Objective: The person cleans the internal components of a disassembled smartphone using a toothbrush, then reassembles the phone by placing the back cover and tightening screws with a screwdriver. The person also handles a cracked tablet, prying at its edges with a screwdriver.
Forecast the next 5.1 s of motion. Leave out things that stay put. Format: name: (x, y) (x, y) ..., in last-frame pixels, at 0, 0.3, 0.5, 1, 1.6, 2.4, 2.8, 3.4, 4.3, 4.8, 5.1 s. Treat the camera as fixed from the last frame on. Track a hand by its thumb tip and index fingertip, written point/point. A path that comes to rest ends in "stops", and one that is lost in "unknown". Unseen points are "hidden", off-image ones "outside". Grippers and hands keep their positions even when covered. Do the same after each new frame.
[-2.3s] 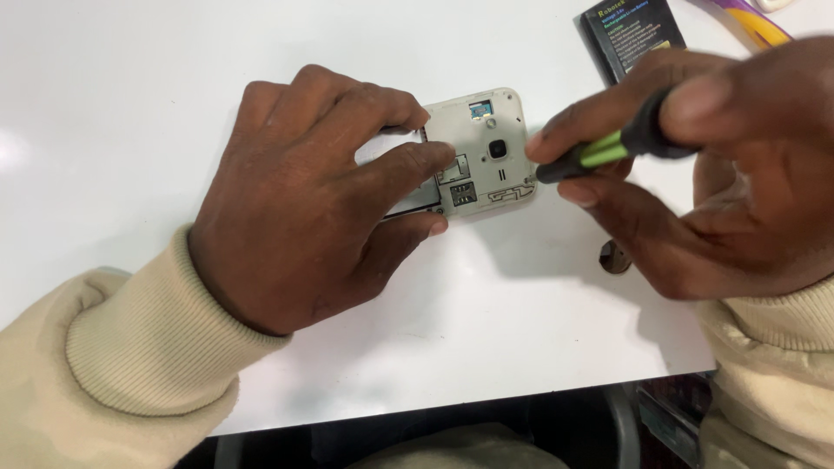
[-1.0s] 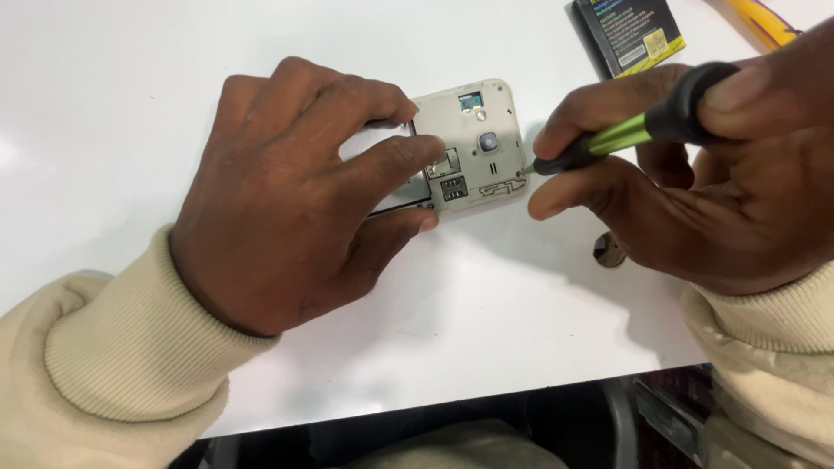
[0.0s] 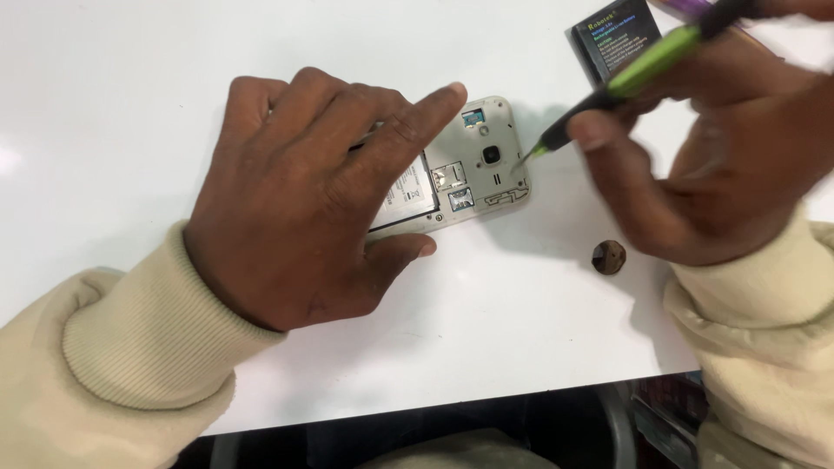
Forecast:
white smartphone without back cover: (407, 179) (403, 177) (399, 185) (406, 163) (411, 194) (393, 133) (474, 31) outside stops
green and black screwdriver: (612, 94) (524, 133) (529, 133) (538, 120) (513, 125) (469, 137) (530, 149) (511, 174) (526, 102) (557, 39) (558, 133)
white tablet with cracked screen: hidden hidden hidden hidden hidden outside outside outside (322, 76) (377, 177) (383, 178)
left hand: (432, 245)/(458, 88) (423, 235)/(457, 91) (425, 239)/(465, 85) (432, 219)/(435, 109) (418, 176)/(400, 123) (381, 88)/(356, 79) outside (261, 25)/outside (337, 102)/outside (373, 160)/outside (385, 153)/(336, 51)
right hand: (593, 128)/(721, 18) (540, 146)/(622, 56) (523, 145)/(576, 44) (514, 122)/(511, 28) (502, 131)/(504, 95) (420, 220)/(429, 141) (455, 129)/(504, 25) (441, 216)/(444, 155) (446, 162)/(478, 74) (488, 88)/(512, 6) (503, 93)/(501, 78)

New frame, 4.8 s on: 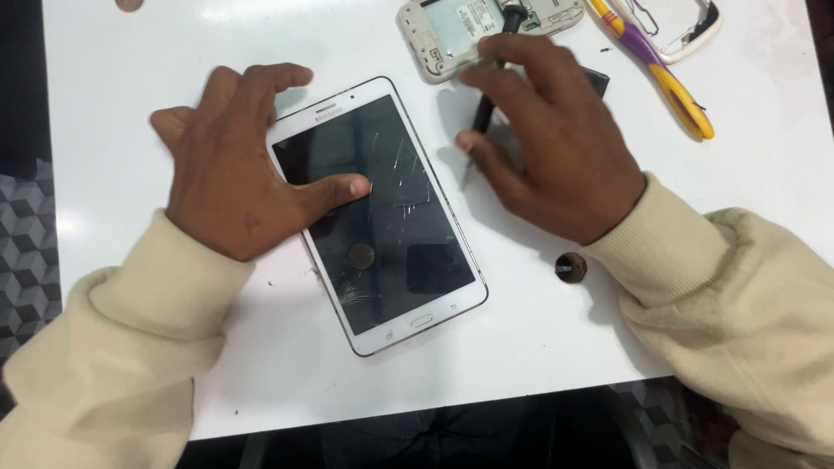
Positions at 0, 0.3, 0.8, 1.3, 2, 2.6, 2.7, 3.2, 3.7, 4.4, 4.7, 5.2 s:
white smartphone without back cover: (490, 20) (490, 20) (490, 20) (490, 20) (490, 20) (505, 69) (505, 69) (511, 59) (506, 55) stops
green and black screwdriver: (486, 104) (501, 171) (464, 201) stops
white tablet with cracked screen: (375, 216) (381, 216) (390, 251) (393, 264) (410, 284) (414, 292) (415, 293) (419, 299) (420, 300) (417, 295) stops
black and yellow phone battery: (586, 89) (586, 89) (560, 99) (550, 75) (539, 56) (545, 59) (548, 48) (516, 44) (501, 63) (506, 65) (506, 64) (497, 61)
left hand: (372, 203)/(305, 88) (382, 197)/(341, 123) (374, 180)/(338, 99) (402, 133)/(378, 60) (449, 197)/(462, 111) (440, 212)/(458, 137) (442, 213)/(458, 140) (456, 223)/(468, 156) (454, 223)/(463, 159) (448, 215)/(461, 134) (418, 167)/(443, 125) (424, 168)/(447, 111)
right hand: (463, 140)/(470, 80) (474, 143)/(470, 132) (549, 116)/(536, 66) (565, 28)/(551, 9) (567, 33)/(563, 3) (582, 33)/(573, 20) (586, 46)/(584, 31) (544, 52)/(537, 40) (521, 94)/(507, 90) (569, 73)/(520, 65) (573, 79)/(531, 84) (552, 74)/(510, 82)

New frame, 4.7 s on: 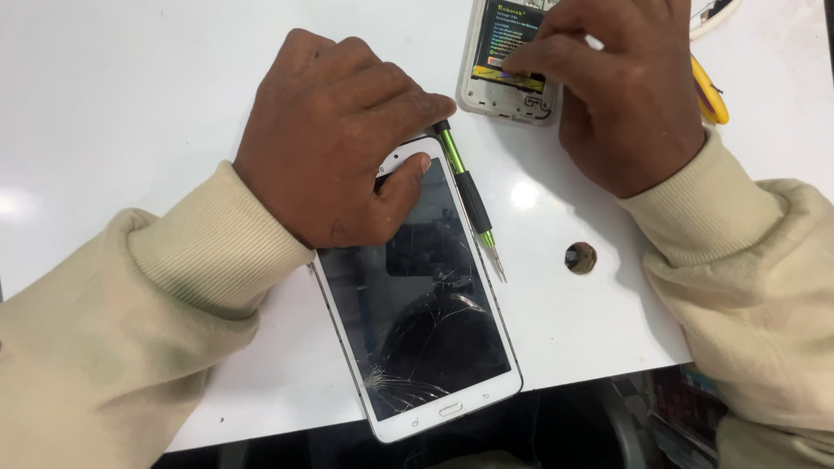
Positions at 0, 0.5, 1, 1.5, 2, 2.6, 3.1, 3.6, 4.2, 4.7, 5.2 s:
white smartphone without back cover: (513, 35) (509, 33) (513, 38) (531, 22) stops
green and black screwdriver: (470, 198) (470, 198) (470, 198) (470, 198) (488, 142) (511, 137) (567, 25) outside (815, 123) (769, 131) (766, 185)
white tablet with cracked screen: (412, 292) (410, 291) (411, 290) (413, 291) (414, 288) (398, 292) (432, 193) (431, 141) (475, 170) stops
black and yellow phone battery: (512, 46) (502, 42) (504, 44) (531, 43) stops
left hand: (415, 157)/(445, 111) (421, 159)/(450, 97) (449, 167)/(443, 89) (414, 132)/(390, 132) (437, 165)/(405, 102) (442, 252)/(414, 138) (367, 49)/(289, 106) (330, 119)/(239, 106) (423, 260)/(322, 164) (448, 256)/(307, 190) (448, 248)/(302, 194)
right hand: (581, 66)/(538, 70) (558, 58)/(516, 67) (548, 76)/(501, 66) (546, 70)/(535, 64) (488, 151)/(471, 91) (502, 149)/(485, 80) (571, 61)/(548, 6) (824, 48)/outside (752, 166)/(734, 92) (695, 181)/(722, 75) (648, 198)/(701, 151)

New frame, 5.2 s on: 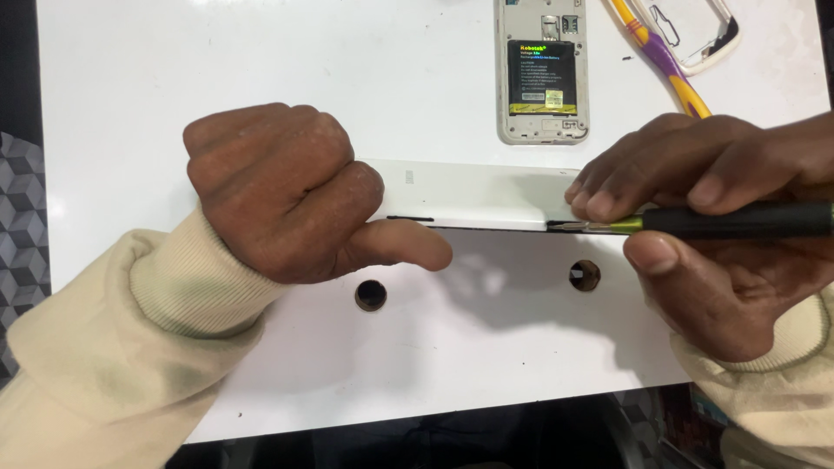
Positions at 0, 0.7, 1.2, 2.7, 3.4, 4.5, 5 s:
green and black screwdriver: (736, 220) (731, 231) (655, 335) (666, 191) (612, 100) (521, 156) (511, 165)
white tablet with cracked screen: (482, 197) (480, 197) (479, 192) (468, 208) (454, 223) (438, 217) (423, 188)
left hand: (456, 265)/(325, 212) (451, 257)/(319, 211) (454, 227)/(334, 196) (379, 209)/(379, 144) (378, 126)/(407, 124) (374, 120)/(397, 111) (316, 55)/(382, 72)
right hand: (640, 225)/(687, 185) (652, 238)/(671, 217) (559, 275)/(570, 273) (584, 160)/(625, 134) (551, 130)/(584, 102) (552, 149)/(567, 134) (508, 274)/(497, 259)

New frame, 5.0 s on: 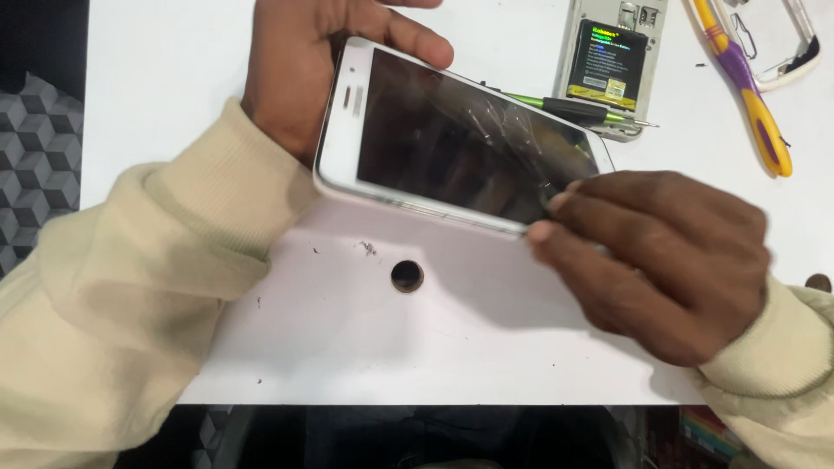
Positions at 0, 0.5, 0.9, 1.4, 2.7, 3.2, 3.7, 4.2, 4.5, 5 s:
white tablet with cracked screen: (463, 143) (579, 90) (578, 111) (612, 184) (570, 249) (564, 246) (572, 256) (569, 254) (576, 261) (575, 263)
left hand: outside/(433, 12) (476, 162)/(443, 25) (474, 196)/(438, 61) (500, 288)/(443, 81) (569, 281)/(605, 220) (566, 266)/(602, 212) (574, 265)/(608, 214) (556, 251)/(592, 208) (553, 248)/(582, 209) (568, 257)/(593, 211)
right hand: (542, 249)/(537, 227) (768, 151)/(792, 115) (692, 172)/(727, 112) (671, 214)/(716, 142) (611, 294)/(832, 245) (620, 281)/(813, 254) (633, 292)/(781, 266) (668, 327)/(784, 291) (669, 341)/(764, 288) (645, 285)/(775, 229)

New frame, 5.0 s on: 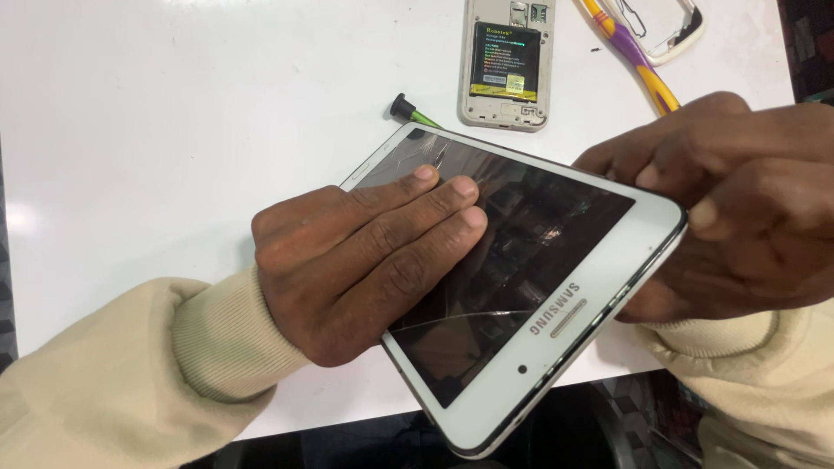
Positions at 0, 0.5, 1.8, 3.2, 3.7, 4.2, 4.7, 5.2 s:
white tablet with cracked screen: (489, 261) (489, 265) (498, 262) (494, 253) (470, 223) (480, 249) (452, 218) (452, 212)
left hand: (471, 258)/(478, 212) (463, 258)/(477, 218) (468, 254)/(476, 213) (464, 245)/(467, 210) (459, 238)/(440, 183) (487, 311)/(505, 211) (466, 280)/(526, 289) (465, 288)/(515, 299)
right hand: (570, 268)/(663, 198) (611, 305)/(618, 210) (597, 291)/(692, 218) (590, 320)/(716, 244) (528, 194)/(590, 112) (553, 223)/(598, 175) (515, 297)/(559, 303) (472, 386)/(546, 365)

